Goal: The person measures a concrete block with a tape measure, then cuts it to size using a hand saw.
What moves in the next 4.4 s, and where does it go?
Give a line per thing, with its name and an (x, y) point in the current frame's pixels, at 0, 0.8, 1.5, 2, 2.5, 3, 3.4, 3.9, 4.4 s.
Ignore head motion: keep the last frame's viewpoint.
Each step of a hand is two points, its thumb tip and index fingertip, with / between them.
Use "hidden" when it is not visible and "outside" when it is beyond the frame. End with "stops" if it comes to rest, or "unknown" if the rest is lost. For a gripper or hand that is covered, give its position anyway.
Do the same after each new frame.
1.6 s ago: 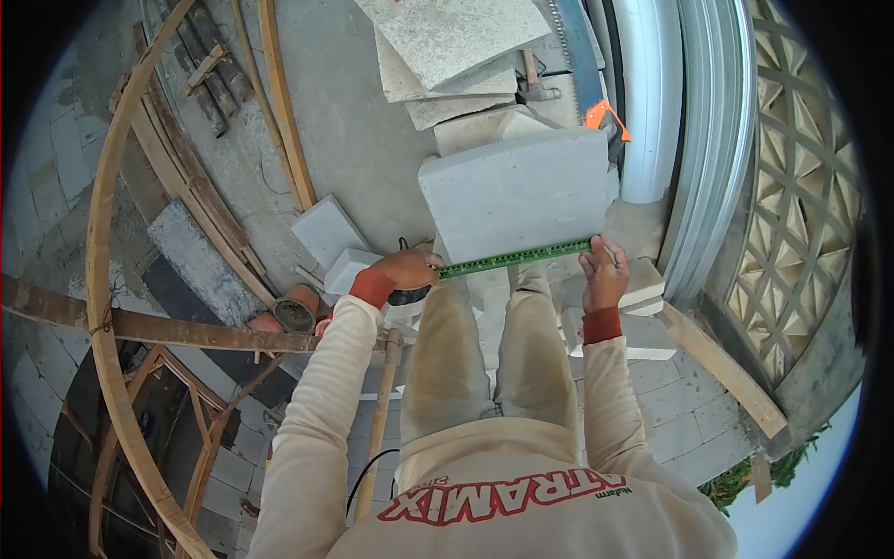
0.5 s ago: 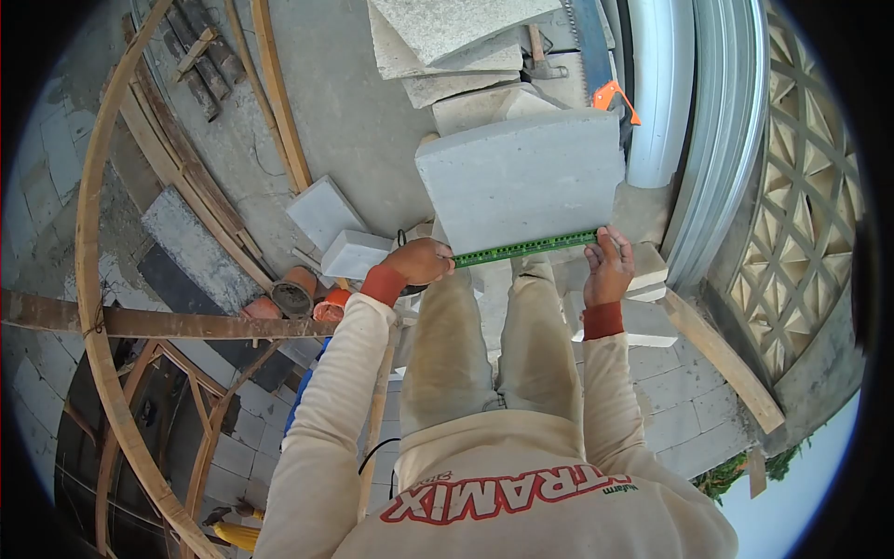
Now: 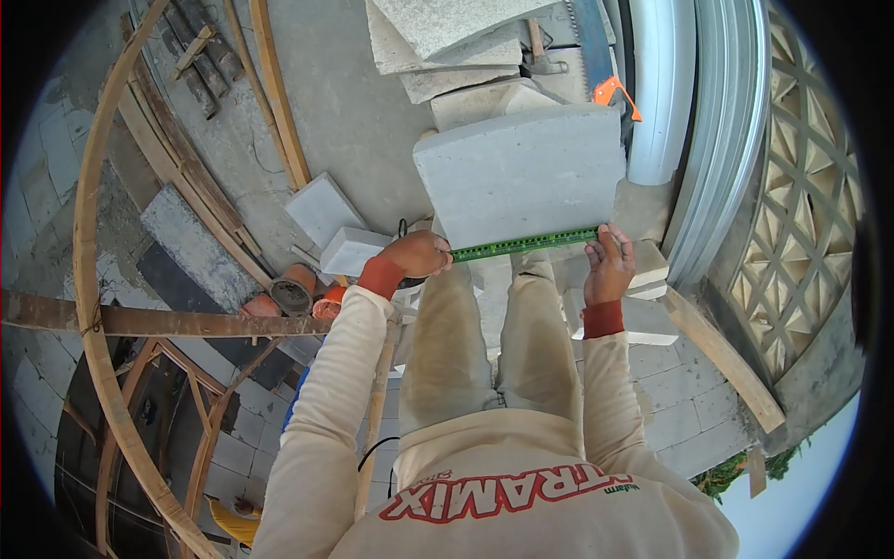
black tape measure with green tape: (412, 279) (412, 278) (411, 277) (413, 277) (411, 276) (377, 214) (377, 205) stops
left hand: (443, 260)/(443, 266) (444, 263)/(442, 267) (442, 261)/(439, 267) (445, 260)/(442, 266) (441, 261)/(439, 266) (407, 192)/(407, 198) (408, 180)/(409, 185) stops
right hand: (604, 229)/(609, 225) (605, 228)/(608, 225) (607, 226)/(606, 228) (607, 224)/(608, 226) (607, 238)/(608, 239) (604, 154)/(605, 152) (604, 146)/(607, 146) stops

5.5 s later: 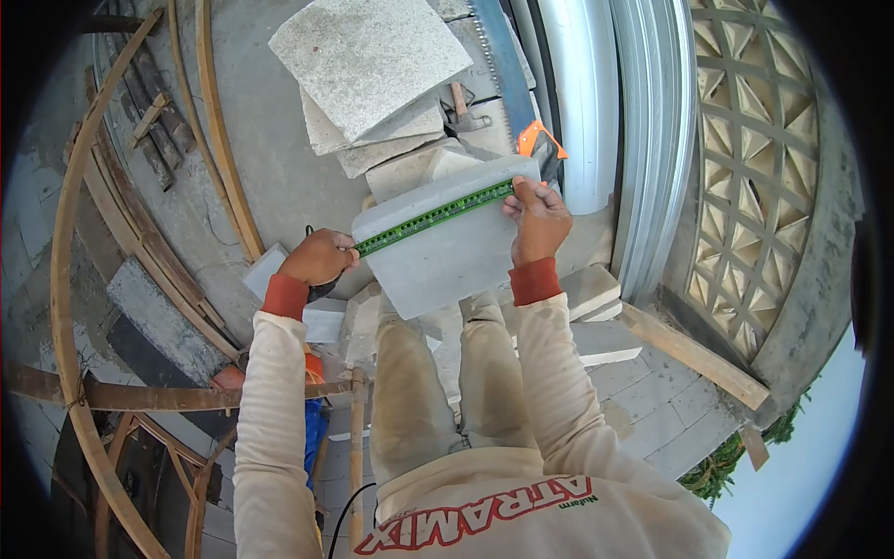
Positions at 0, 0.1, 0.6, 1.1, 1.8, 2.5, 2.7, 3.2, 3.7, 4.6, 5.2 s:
black tape measure with green tape: (323, 285) (323, 287) (333, 295) (341, 50) stops
large light grey concrete block: (444, 238) (444, 238) (444, 238) (444, 238) (450, 234) (437, 225) stops
hand saw with orange handle: (510, 78) (510, 78) (510, 78) (509, 81) (539, 84) (555, 214) (551, 223) (547, 241) (543, 250) (550, 275) (549, 272)
left hand: (354, 254)/(353, 258) (356, 257)/(350, 263) (354, 319)/(361, 252) (395, 47)/(373, 5) (499, 184)/(484, 164) (505, 177)/(477, 173) (504, 175)/(472, 168) (517, 176)/(472, 173) (518, 177)/(470, 167) (517, 177)/(476, 162) (516, 178)/(475, 159)
right hand: (521, 178)/(523, 179) (520, 186)/(522, 187) (466, 212)/(465, 213) (562, 165)/(581, 160) (581, 157)/(581, 153) (566, 331)/(572, 326) (562, 337)/(568, 334) (560, 345)/(567, 345) (557, 349)/(562, 348) (563, 362)/(569, 363) (560, 359)/(564, 359)

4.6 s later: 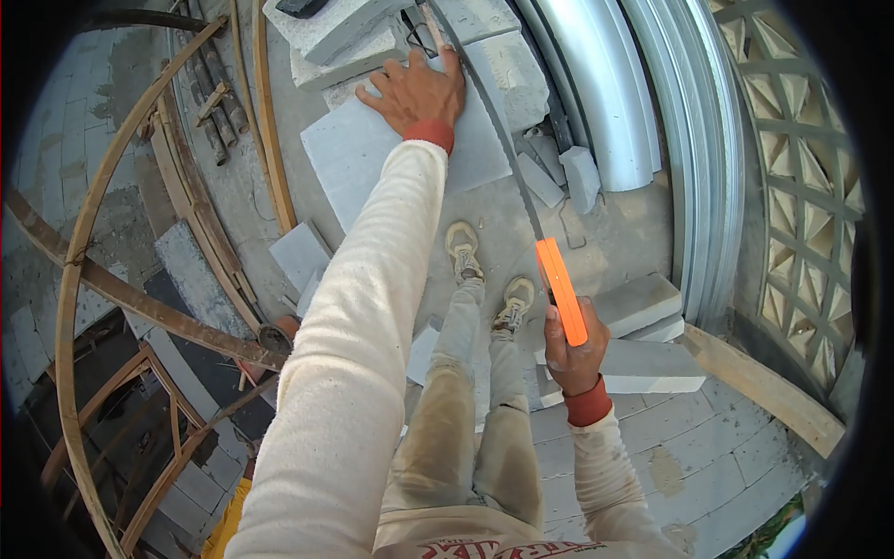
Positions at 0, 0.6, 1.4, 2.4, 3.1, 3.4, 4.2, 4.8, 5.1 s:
large light grey concrete block: (405, 144) (405, 141) (404, 142) (406, 140) (406, 140) (407, 138) (412, 151) (422, 130) (420, 127)
hand saw with orange handle: (511, 161) (514, 167) (531, 217) (530, 228) (513, 169) (533, 230) (511, 150) (501, 88) (503, 88)
left hand: (446, 51)/(415, 57) (446, 53)/(415, 55) (446, 52)/(416, 54) (438, 51)/(418, 53) (437, 53)/(420, 54) (438, 52)/(420, 54) (316, 131)/(331, 141) (327, 91)/(336, 108) (332, 89)/(301, 100)
right hand: (547, 306)/(561, 312) (548, 307)/(558, 312) (558, 371)/(567, 376) (558, 375)/(561, 379) (548, 315)/(550, 316) (561, 371)/(562, 368) (535, 281)/(541, 285) (533, 252)/(535, 253) (529, 257)/(537, 256)

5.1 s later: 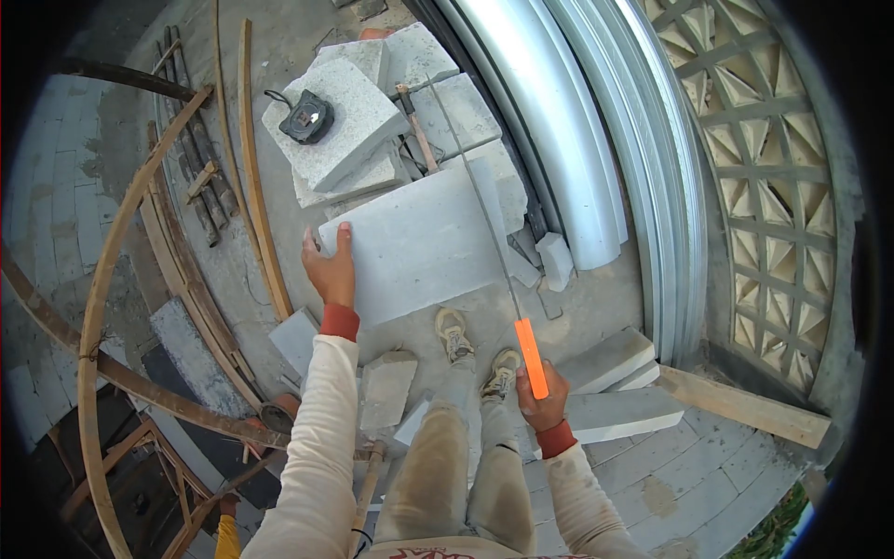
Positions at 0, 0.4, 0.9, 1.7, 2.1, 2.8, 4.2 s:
hand saw with orange handle: (497, 245) (504, 254) (520, 289) (494, 209) (525, 308) (505, 248) (525, 322)
left hand: (343, 226)/(312, 230) (458, 226)/(430, 190) (456, 225)/(424, 189) (454, 222)/(426, 186) (456, 221)/(427, 187) (457, 224)/(430, 191) (451, 193)/(415, 173)
right hand: (520, 373)/(525, 371) (530, 382)/(540, 375) (555, 425)/(565, 426) (518, 323)/(529, 328) (553, 438)/(562, 439) (535, 363)/(544, 373) (551, 442)/(557, 436)

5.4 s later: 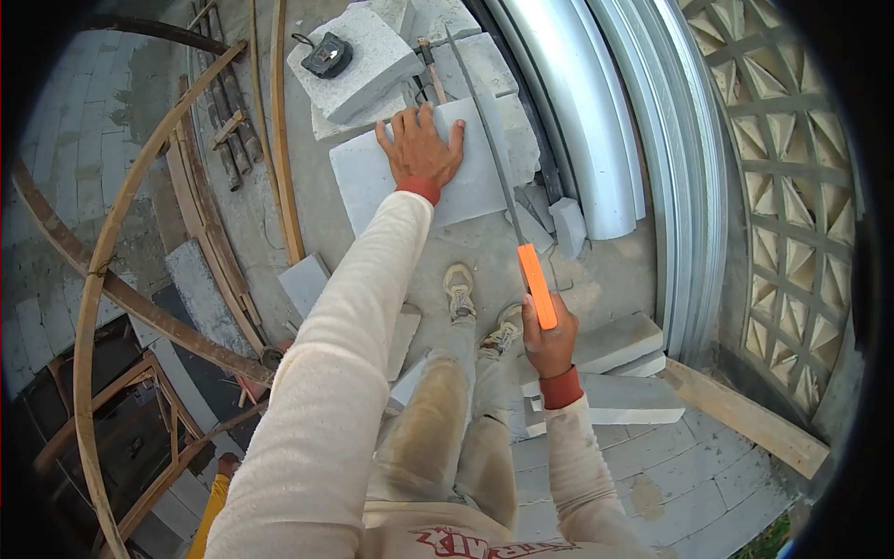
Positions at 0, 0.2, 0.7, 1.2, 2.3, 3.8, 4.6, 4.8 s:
hand saw with orange handle: (501, 175) (508, 193) (511, 209) (511, 186) (528, 255) (526, 263) (527, 235) (517, 218)
left hand: (458, 124)/(424, 106) (463, 119)/(430, 101) (464, 124)/(432, 106) (464, 124)/(434, 104) (467, 122)/(440, 101) stops
right hand: (523, 300)/(533, 307) (526, 315)/(536, 323) (528, 328)/(535, 333) (521, 298)/(531, 307) (546, 387)/(564, 354) (543, 398)/(559, 366) (544, 362)/(560, 331) (533, 346)/(549, 315)

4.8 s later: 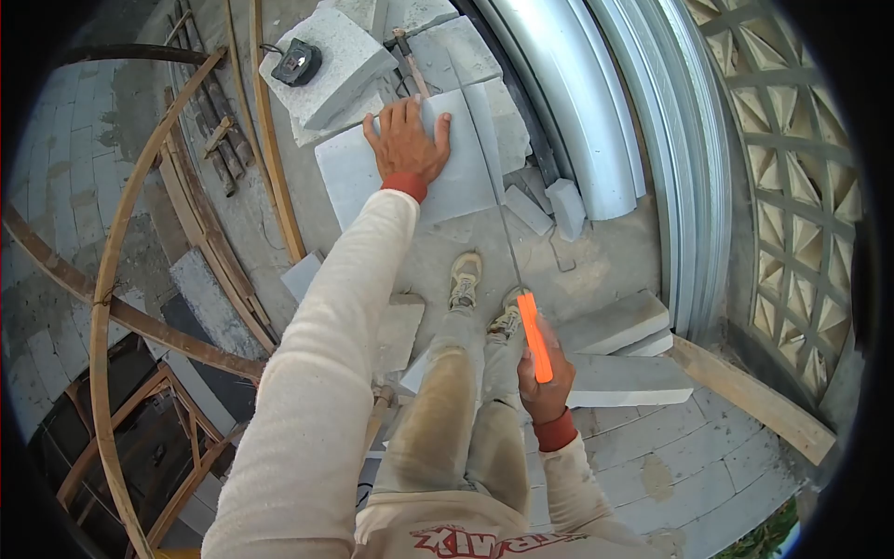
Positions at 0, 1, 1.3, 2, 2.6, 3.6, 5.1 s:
large light grey concrete block: (409, 161) (411, 159) (413, 163) (415, 159) (417, 159) (414, 188) (383, 183)
hand saw with orange handle: (501, 217) (502, 188) (511, 217) (517, 217) (520, 207) (505, 229) (433, 191)
left hand: (443, 116)/(416, 97) (442, 114)/(414, 96) (441, 112)/(415, 96) (435, 112)/(411, 97) (437, 110)/(413, 92) (341, 215)/(357, 222) (290, 192)/(313, 202)
right hand: (523, 348)/(539, 316) (531, 310)/(545, 277) (535, 340)/(549, 306) (542, 335)/(556, 303) (539, 317)/(552, 284) (531, 357)/(544, 324) (457, 363)/(492, 303)

